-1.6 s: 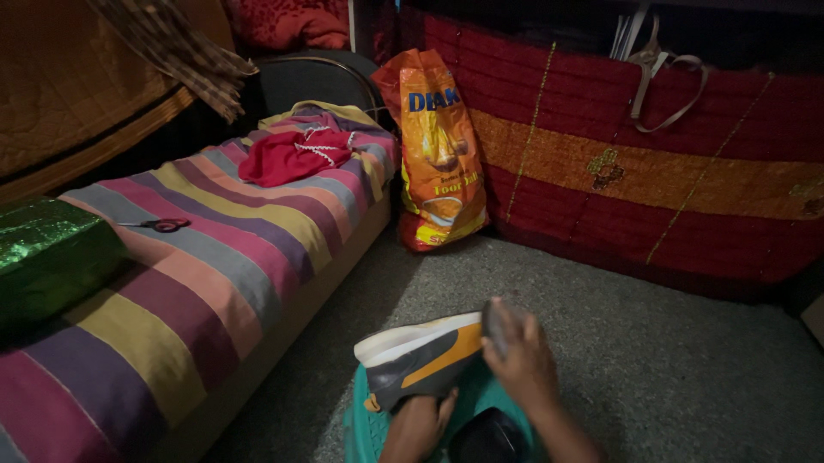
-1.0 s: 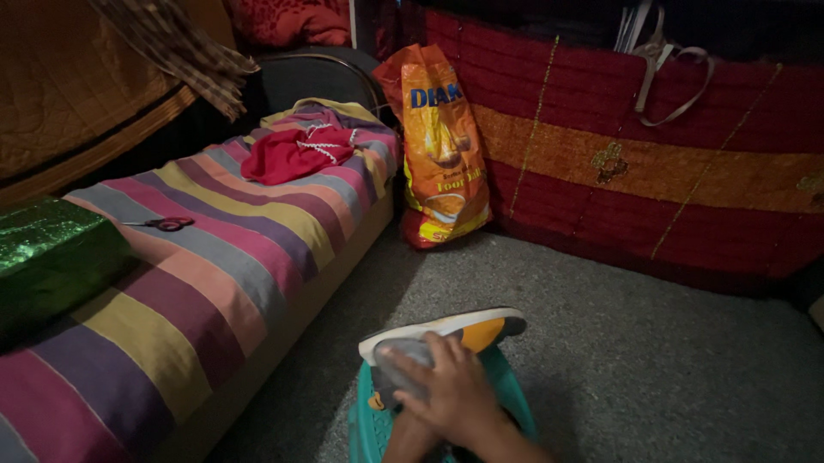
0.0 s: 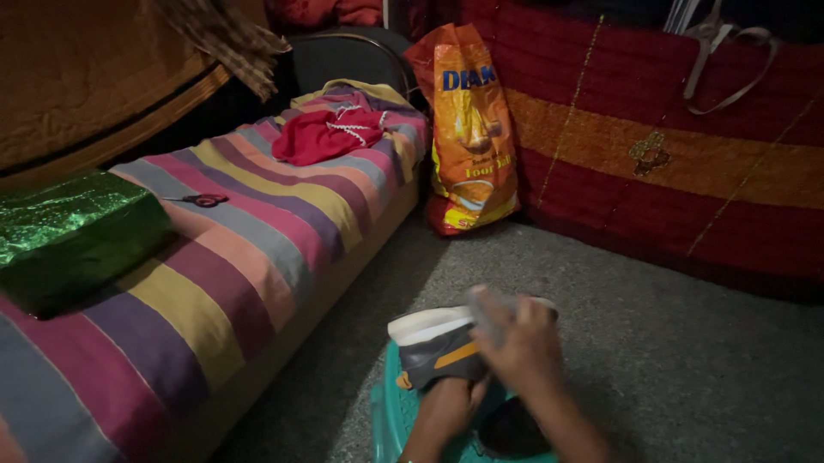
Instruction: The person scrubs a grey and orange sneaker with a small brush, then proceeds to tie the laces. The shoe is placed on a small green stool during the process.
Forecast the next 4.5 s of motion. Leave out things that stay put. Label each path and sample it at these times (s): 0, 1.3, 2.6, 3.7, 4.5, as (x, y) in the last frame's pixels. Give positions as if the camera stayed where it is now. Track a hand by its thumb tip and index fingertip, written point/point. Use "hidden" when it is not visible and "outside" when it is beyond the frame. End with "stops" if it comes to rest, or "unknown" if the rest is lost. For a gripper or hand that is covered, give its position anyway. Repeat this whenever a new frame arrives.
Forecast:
grey and orange sneaker: (451, 345) (450, 353) (459, 369) (472, 378) (476, 362)
small grey shoe brush: (489, 316) (520, 350) (549, 349) (528, 351) (532, 421)
left hand: (484, 386)/(478, 379) (437, 340)/(442, 344) (445, 352)/(434, 357) (466, 344)/(465, 357) outside/(459, 419)
right hand: (476, 336)/(485, 287) (506, 379)/(518, 330) (530, 373)/(552, 321) (519, 381)/(521, 330) (544, 457)/(511, 394)

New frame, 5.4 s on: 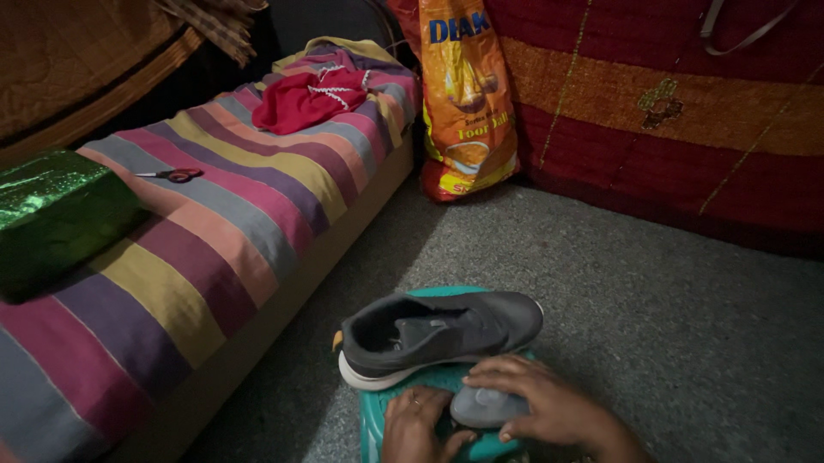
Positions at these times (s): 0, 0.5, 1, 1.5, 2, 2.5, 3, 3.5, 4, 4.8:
grey and orange sneaker: (440, 334) (440, 334) (440, 334) (440, 334) (440, 334) (440, 334) (440, 334) (447, 331) (450, 361) (449, 351)
small grey shoe brush: (488, 405) (482, 412) (596, 361) (590, 387) (581, 419) (581, 419) (581, 419) (581, 419) hidden hidden
grey shoelace: hidden hidden hidden hidden hidden (515, 342) (524, 297) (628, 339) (517, 338) (459, 367)
left hand: (469, 444)/(451, 398) (460, 443)/(441, 393) (414, 407)/(421, 394) outside outside (483, 326)/(478, 320) (406, 291)/(412, 298) (439, 358)/(439, 340) (398, 332)/(415, 320) (416, 386)/(407, 369)
right hand: (505, 446)/(463, 385) (499, 447)/(461, 378) (585, 371)/(612, 336) (576, 389)/(575, 358) (606, 322)/(612, 308) (530, 377)/(512, 374) (640, 309)/(639, 306) (696, 297)/(698, 309) (523, 333)/(514, 327) (473, 369)/(462, 354)

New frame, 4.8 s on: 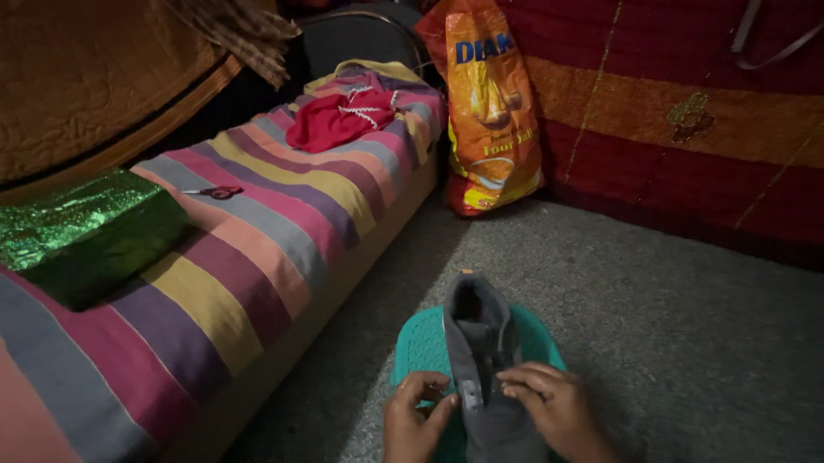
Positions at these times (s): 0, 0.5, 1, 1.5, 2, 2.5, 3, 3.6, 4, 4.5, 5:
grey shoelace: (497, 382) (487, 398) (486, 402) hidden hidden hidden (488, 409) (491, 406) (486, 410) (493, 405) (493, 394)
left hand: (452, 401)/(443, 383) (468, 422)/(456, 393) (469, 422)/(461, 395) (468, 420)/(459, 390) (471, 421)/(462, 393) (472, 421)/(464, 397) (476, 432)/(462, 412) (481, 430)/(471, 410) (460, 418)/(459, 409) (441, 399)/(443, 406) (476, 422)/(472, 411)
right hand: (510, 385)/(500, 370) (498, 397)/(495, 394) (492, 401)/(487, 397) (486, 403)/(488, 398) (491, 403)/(487, 397) (491, 409)/(495, 405) (498, 404)/(497, 386) (488, 409)/(495, 389) (499, 414)/(504, 387) (507, 411)/(507, 402) (506, 391)/(504, 380)

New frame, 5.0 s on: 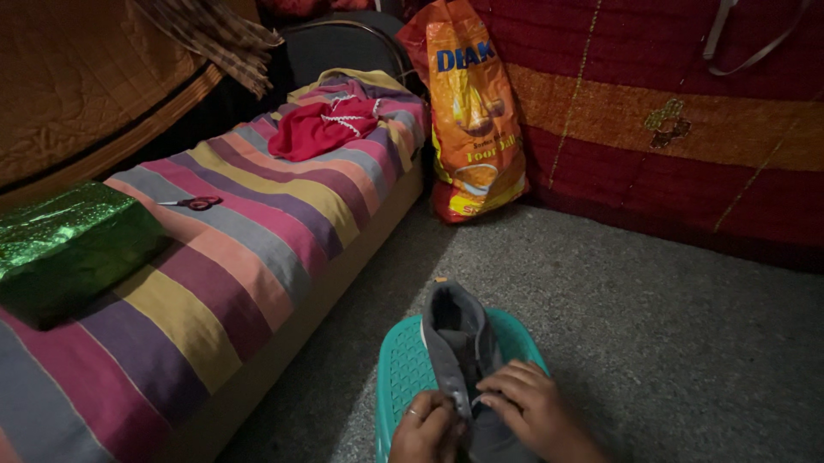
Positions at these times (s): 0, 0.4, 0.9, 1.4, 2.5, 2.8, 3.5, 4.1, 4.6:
grey shoelace: (475, 401) (477, 400) (474, 402) (459, 418) (457, 419) (456, 420) (450, 420) (419, 408) (447, 423)
left hand: (459, 431)/(455, 420) (451, 419)/(441, 410) (455, 422)/(452, 412) (435, 414)/(431, 416) (449, 421)/(437, 426) (444, 421)/(434, 429) (438, 423)/(430, 428) (325, 409)/(333, 413) (426, 428)/(415, 406)
right hand: (487, 398)/(485, 387) (487, 395)/(483, 387) (484, 404)/(476, 390) (488, 402)/(478, 388) (466, 416)/(474, 401) (474, 407)/(487, 408) (460, 406)/(475, 407) (469, 400)/(482, 402) (465, 403)/(474, 404)

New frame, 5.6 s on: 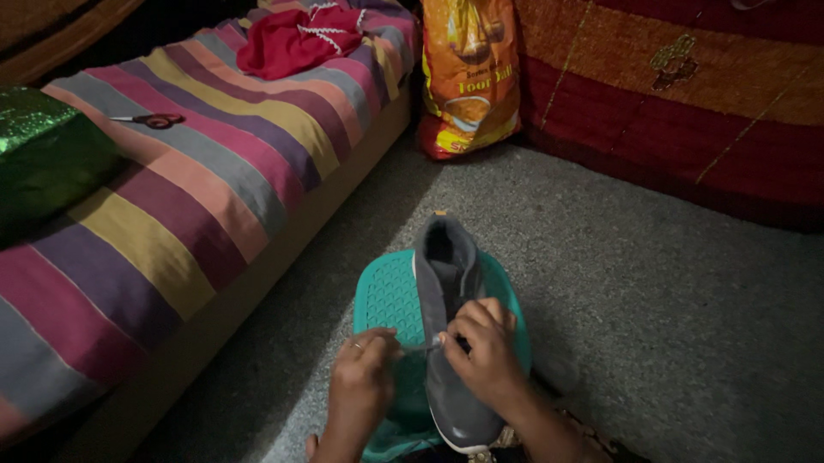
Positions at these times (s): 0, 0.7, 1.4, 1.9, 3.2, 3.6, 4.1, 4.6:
grey and orange sneaker: (453, 329) (453, 334) (449, 314) (449, 303) (452, 322) (453, 309) stops
grey shoelace: (420, 347) (404, 349) (431, 348) hidden (437, 357) (441, 344) (449, 335) (456, 332)
left hand: (389, 355)/(393, 352) (371, 347)/(359, 327) (426, 358)/(424, 344) (427, 358)/(421, 351) (415, 373)/(408, 368) (362, 356)/(363, 349) (250, 317)/(253, 310) (302, 316)/(294, 306)
right hand: (439, 339)/(449, 337) (449, 334)/(450, 332) (439, 338)/(446, 328) (435, 341)/(449, 338) (460, 360)/(463, 345) (495, 339)/(492, 330) (669, 256)/(656, 245) (636, 216)/(630, 200)

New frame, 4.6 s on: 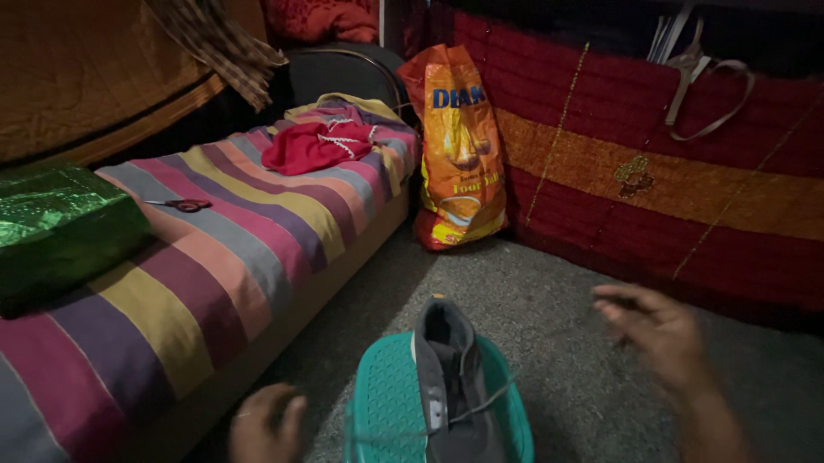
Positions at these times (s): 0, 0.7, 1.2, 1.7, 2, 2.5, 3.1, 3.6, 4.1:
grey shoelace: (453, 419) (461, 392) (454, 385) (455, 427) (458, 425) (460, 423) (452, 421) (466, 394) (466, 394)
left hand: (299, 405)/(292, 393) (419, 443)/(411, 442) (388, 436)/(384, 450) (420, 449)/(410, 441) (424, 441)/(410, 440) (416, 444)/(413, 447) (403, 444)/(412, 440) (401, 426)/(400, 409) (403, 397)/(408, 388)
right hand: (606, 308)/(600, 294) (426, 433)/(446, 441) (429, 429)/(446, 434) (470, 409)/(472, 397) (477, 409)/(482, 392) (450, 439)/(447, 414) (451, 428)/(454, 413) (492, 394)/(491, 378) (492, 379)/(491, 361)

